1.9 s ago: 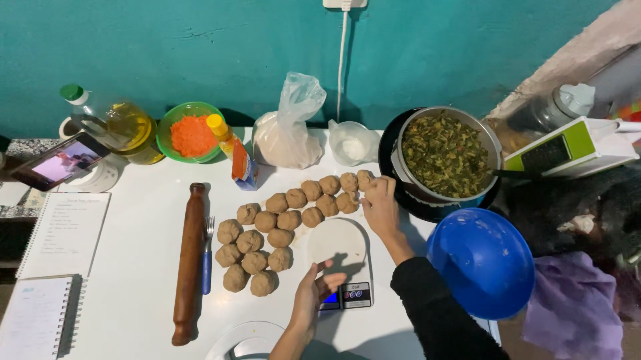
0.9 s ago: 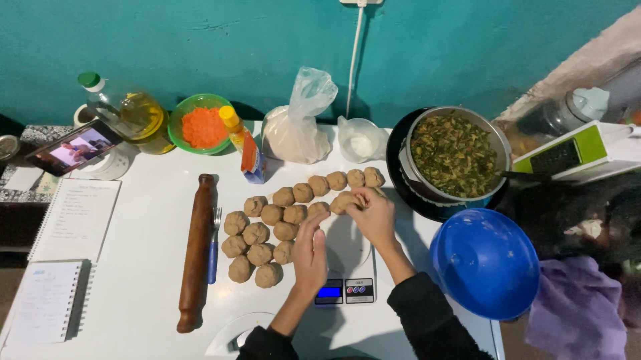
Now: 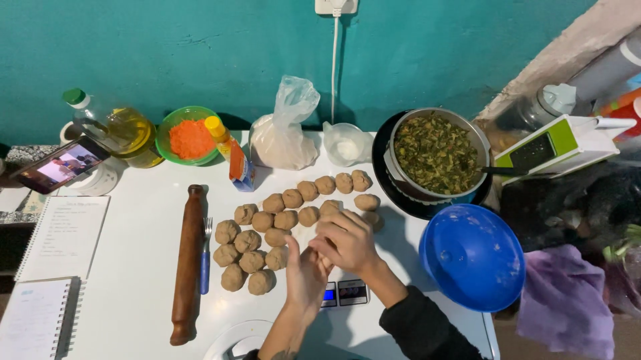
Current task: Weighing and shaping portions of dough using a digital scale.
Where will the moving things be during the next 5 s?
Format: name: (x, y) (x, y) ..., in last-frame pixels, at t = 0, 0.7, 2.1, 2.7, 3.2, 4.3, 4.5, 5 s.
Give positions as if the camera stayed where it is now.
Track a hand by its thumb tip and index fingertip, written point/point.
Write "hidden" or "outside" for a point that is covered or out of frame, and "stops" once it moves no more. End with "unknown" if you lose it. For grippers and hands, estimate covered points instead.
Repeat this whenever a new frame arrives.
brown dough ball: (324, 254) (324, 261) hidden (344, 203) stops
brown dough ball: (344, 183) (344, 183) (344, 183) (344, 183) (340, 180) (338, 245) (331, 266) (338, 255)
left hand: (287, 237)/(329, 231) (327, 245)/(328, 265) (297, 242)/(326, 239) (307, 260)/(322, 260) (296, 233)/(295, 219) (288, 249)/(297, 231) (318, 267)/(314, 237) (298, 236)/(320, 241)
right hand: (313, 235)/(314, 217) (363, 266)/(325, 262) (329, 231)/(336, 231) (341, 189)/(340, 180) (341, 186)/(349, 166) (341, 218)/(334, 242) (360, 231)/(314, 241) (303, 274)/(303, 239)

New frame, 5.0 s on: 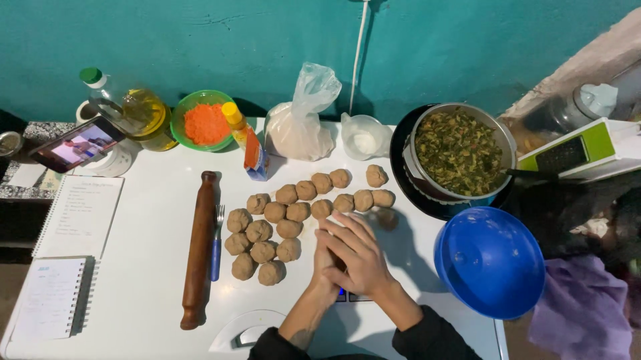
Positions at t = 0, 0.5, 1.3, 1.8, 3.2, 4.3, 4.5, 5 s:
brown dough ball: (360, 246) (365, 237) (359, 200) (360, 178) stops
brown dough ball: (376, 176) (376, 176) (376, 176) (376, 167) (358, 263) (375, 168) stops
left hand: (318, 224)/(340, 230) (349, 238)/(345, 215) (310, 217)/(325, 208) (331, 239)/(347, 241) (363, 265)/(355, 234) (332, 249)/(347, 254) (344, 263)/(346, 262) (356, 263)/(354, 259)
right hand: (327, 263)/(327, 228) (396, 206)/(364, 214) (349, 207)/(356, 191) (370, 174)/(372, 160) (400, 214)/(349, 230) (362, 175)/(369, 169) (353, 190)/(358, 185) (295, 274)/(286, 254)

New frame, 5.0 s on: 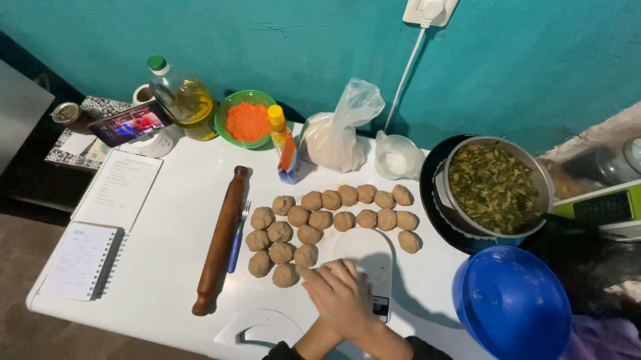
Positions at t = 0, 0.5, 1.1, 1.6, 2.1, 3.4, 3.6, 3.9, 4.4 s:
brown dough ball: (283, 205) (283, 205) (280, 201) (399, 273) (345, 269) (291, 237) (275, 203) (280, 213) (280, 213)
left hand: (367, 285)/(365, 280) (356, 281)/(350, 279) (273, 214)/(274, 191) (382, 277)/(365, 240) (366, 272)/(349, 273) (299, 221)/(306, 235) (277, 200)/(271, 192) (269, 216)/(264, 200) (276, 244)/(276, 218)
right hand: (307, 288)/(301, 267) (349, 258)/(354, 234) (385, 275)/(396, 256) (405, 260)/(388, 272) (405, 278)/(364, 268) (357, 282)/(361, 260) (363, 288)/(368, 269) (360, 293)/(367, 273) (358, 295)/(372, 269)

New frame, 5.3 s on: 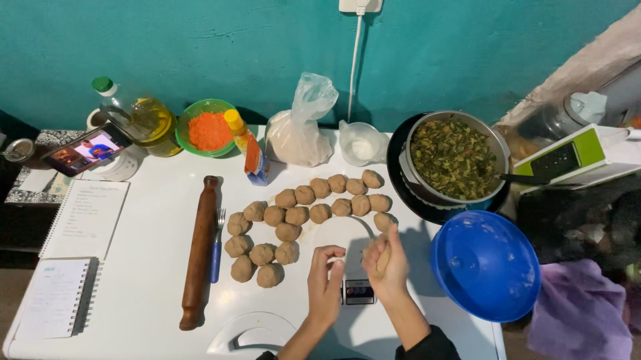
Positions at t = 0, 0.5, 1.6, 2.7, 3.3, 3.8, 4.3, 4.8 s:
white digital kitchen scale: (346, 259) (346, 259) (346, 259) (346, 259) (346, 259) (341, 254) (343, 262) (250, 292)
brown dough ball: (383, 258) (290, 251) (303, 260) (240, 223) (253, 228) stops
left hand: (339, 258)/(343, 256) (257, 228)/(293, 247) (275, 236)/(299, 248) (237, 219)/(242, 217) (267, 254)/(276, 252) (302, 274)/(303, 266) (319, 293)/(310, 266) (208, 330)/(213, 316)
right hand: (394, 229)/(382, 248) (361, 268)/(327, 263) (342, 286)/(340, 256) (338, 318)/(343, 306) (347, 284)/(378, 247) (352, 282)/(371, 250) (370, 281)/(371, 268) (368, 315)/(363, 307)

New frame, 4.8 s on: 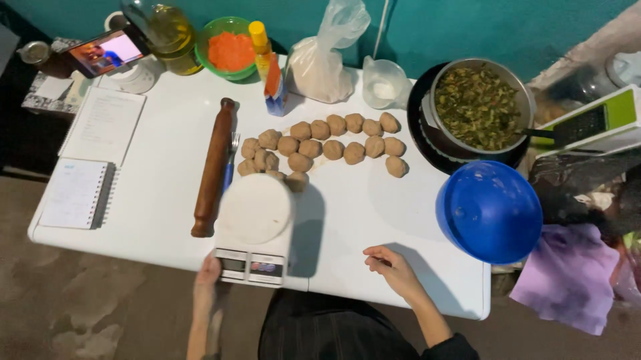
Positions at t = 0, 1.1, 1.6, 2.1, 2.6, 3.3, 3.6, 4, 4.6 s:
white digital kitchen scale: (255, 230) (153, 225) (134, 210) stops
brown dough ball: (374, 146) (374, 146) (374, 146) (374, 146) (374, 146) (374, 146) (374, 146) (374, 146) (373, 164)
brown dough ball: (397, 166) (397, 166) (397, 166) (397, 166) (397, 166) (363, 180) (344, 225) (343, 222) hidden
brown dough ball: (394, 146) (394, 146) (394, 146) (394, 146) (394, 146) (394, 146) (389, 150) (359, 197) (354, 210)
left hand: (213, 258)/(218, 247) (139, 246)/(107, 254) (215, 199)/(207, 182) (263, 183)/(270, 163) (292, 186)/(281, 161) (295, 213)/(293, 190) (331, 222)/(338, 194) (350, 239)/(349, 219) (357, 229)/(365, 206)
right hand: (369, 261)/(364, 254) (312, 254)/(313, 248) (316, 257)/(320, 251) (333, 252)/(336, 245) (331, 238)/(332, 232) (356, 186)/(367, 176) (382, 160)/(392, 139) (353, 209)/(362, 192) (372, 173)/(380, 169)

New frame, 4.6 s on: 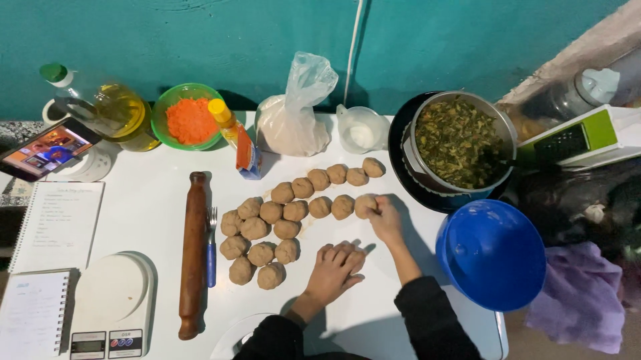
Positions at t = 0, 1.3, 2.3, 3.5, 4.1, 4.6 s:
brown dough ball: (366, 206) hidden (352, 231) stops
brown dough ball: (357, 176) (357, 176) (354, 211) stops
brown dough ball: (374, 167) (374, 167) (374, 167) (364, 185) (354, 190) (347, 191)
brown dough ball: (319, 207) (318, 207) (334, 213) stops
brown dough ball: (338, 173) (338, 173) (338, 173) (342, 173) (342, 169) (361, 184)
left hand: (362, 278)/(366, 254) (354, 280)/(348, 251) (364, 260)/(361, 225) (342, 182)/(339, 163) (339, 179)/(340, 161) (342, 207)/(338, 178)
right hand: (364, 210)/(371, 204) (310, 214)/(320, 201) (359, 213)/(352, 200) (364, 186)/(369, 180) (362, 198)/(365, 181) (357, 192)/(362, 177)

